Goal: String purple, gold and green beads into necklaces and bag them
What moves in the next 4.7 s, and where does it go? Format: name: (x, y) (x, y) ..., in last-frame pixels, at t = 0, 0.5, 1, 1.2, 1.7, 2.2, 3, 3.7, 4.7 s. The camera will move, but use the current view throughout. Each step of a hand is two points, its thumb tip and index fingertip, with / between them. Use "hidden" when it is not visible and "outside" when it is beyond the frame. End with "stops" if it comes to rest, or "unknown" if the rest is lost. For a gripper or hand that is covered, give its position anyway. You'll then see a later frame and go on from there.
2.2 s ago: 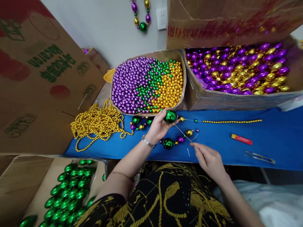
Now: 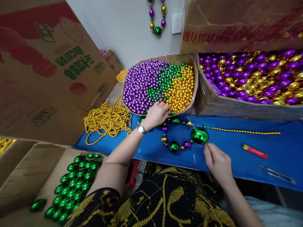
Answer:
long beading needle: (194, 127) (189, 128) (190, 130) (192, 131) (213, 141) (226, 129) (220, 133) (204, 123) (204, 122)
large green oval bead: (199, 136) (195, 136) (195, 137) (197, 137) (213, 144) (210, 145) stops
small gold bead: hidden (178, 112) (182, 116) (186, 118) hidden hidden hidden hidden hidden
medium purple oval bead: hidden hidden hidden hidden hidden hidden hidden (197, 103) (210, 129)
left hand: (171, 113)/(172, 112) (176, 110)/(179, 109) (182, 116)/(181, 116) (187, 118)/(184, 116) (214, 136)/(212, 138) (243, 121)/(236, 123) (215, 85)/(222, 82) (196, 101)/(197, 101) (173, 105)/(175, 107)
right hand: (205, 148)/(202, 146) (203, 148)/(199, 146) (202, 148)/(199, 147) (205, 148)/(202, 144) (222, 150)/(218, 146) (224, 138)/(218, 134) (227, 138)/(223, 136) (214, 139)/(211, 133) (213, 138)/(212, 135)

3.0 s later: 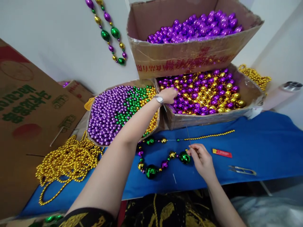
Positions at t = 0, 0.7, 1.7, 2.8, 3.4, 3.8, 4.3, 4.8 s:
purple, gold and green bead necklace: (154, 156) (154, 156) (154, 156) (154, 156) (150, 152) (151, 153) (152, 153) (149, 146)
long beading needle: (186, 147) (170, 141) (170, 140) (171, 142) (190, 140) (190, 143) (219, 136) (239, 141)
large green oval bead: (185, 158) (185, 158) (185, 158) (185, 158) (185, 158) (184, 154) (183, 150) (181, 146)
medium purple oval bead: hidden (153, 128) (174, 146) (175, 149) (194, 149) (189, 147) (193, 151) (194, 148)
left hand: (172, 103)/(176, 100) (153, 124)/(156, 123) (143, 126)/(146, 127) (158, 132)/(160, 128) (195, 143)/(194, 140) (194, 141)/(193, 141) (202, 145)/(200, 147) (198, 142)/(196, 144)
right hand: (192, 150)/(189, 148) (180, 155)/(176, 150) (180, 154)/(178, 151) (183, 158)/(180, 153) (194, 154)/(192, 153) (190, 151)/(191, 148) (226, 133)/(222, 133) unknown

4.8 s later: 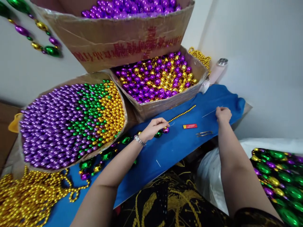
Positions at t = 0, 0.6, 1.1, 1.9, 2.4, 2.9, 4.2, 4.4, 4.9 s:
purple, gold and green bead necklace: (126, 145) (137, 145) (133, 154) (121, 172) (111, 194) (116, 197) (124, 171) (125, 171) (128, 170)
large green oval bead: (158, 133) (159, 135) (159, 135) (155, 140) (154, 151) (151, 146) hidden hidden hidden
medium purple oval bead: (166, 130) (169, 132) (157, 136) (150, 160) (141, 191) hidden hidden hidden hidden
left hand: (169, 124)/(168, 126) (162, 114)/(161, 116) (159, 117)/(157, 120) (166, 134)/(162, 137) (161, 127)/(160, 130) (162, 141)/(160, 144) (146, 150)/(151, 143) (146, 149)/(154, 142) (143, 140)/(147, 136)

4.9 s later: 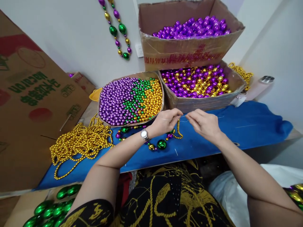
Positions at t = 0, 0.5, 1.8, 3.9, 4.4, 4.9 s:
purple, gold and green bead necklace: (159, 139) (158, 139) (153, 139) (134, 104) (153, 134) (163, 136)
large green oval bead: hidden hidden hidden (135, 78) (159, 106) (167, 111)
medium purple oval bead: hidden hidden hidden (103, 33) (156, 101) hidden
left hand: (181, 117)/(183, 116) (182, 121)/(188, 117) (165, 116)/(163, 120) unknown
right hand: (187, 117)/(187, 119) (187, 117)/(182, 117) (191, 110)/(189, 117) outside/(149, 8) (168, 95)/(176, 97) (182, 102)/(186, 109)

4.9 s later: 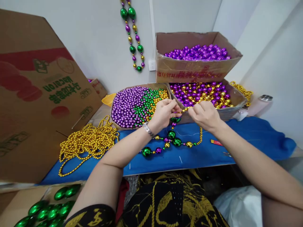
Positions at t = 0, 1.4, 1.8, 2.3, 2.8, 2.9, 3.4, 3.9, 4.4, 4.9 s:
purple, gold and green bead necklace: (173, 139) (167, 142) (165, 140) (164, 139) (161, 138) (161, 138) (161, 141) (161, 140) (161, 137) (163, 139)
large green oval bead: (176, 118) hidden (168, 125) stops
left hand: (178, 101)/(176, 106) (175, 119)/(171, 122) (172, 138)/(171, 141) (164, 132)/(163, 136) (163, 132)/(162, 133) (163, 132)/(161, 134) (158, 138)/(163, 137) (161, 136)/(162, 138) (151, 128)/(152, 136) (156, 129)/(160, 135)
right hand: (190, 110)/(193, 116) (176, 142)/(177, 133) (172, 132)/(172, 134) (172, 129)/(173, 132) (166, 132)/(166, 135) (165, 132)/(165, 136) (164, 135)/(164, 136) (163, 133)/(164, 136) (177, 126)/(177, 134) (174, 132)/(175, 137)

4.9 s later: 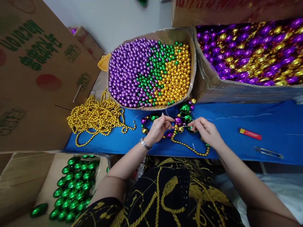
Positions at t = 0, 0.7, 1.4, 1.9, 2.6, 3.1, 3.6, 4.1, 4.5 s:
purple, gold and green bead necklace: (176, 128) (172, 129) (172, 130) (173, 130) (175, 129) (178, 130) (188, 126) (193, 124) (194, 124)
medium purple oval bead: (178, 121) (176, 119) hidden hidden (181, 120) (186, 122) hidden hidden hidden
left hand: (167, 115)/(173, 122) (172, 119)/(174, 124) (171, 119)/(174, 122) (174, 121)/(175, 124) (167, 119)/(165, 125) (177, 123)/(176, 128) (212, 136)/(216, 128) (215, 133)/(223, 132) (217, 132)/(227, 127)
right hand: (195, 121)/(193, 126) (177, 123)/(170, 118) (179, 123)/(174, 120) (173, 125)/(171, 126) (203, 119)/(200, 124) (194, 127)/(194, 124) (225, 122)/(219, 125) (250, 125)/(244, 125) (264, 151)/(256, 146)

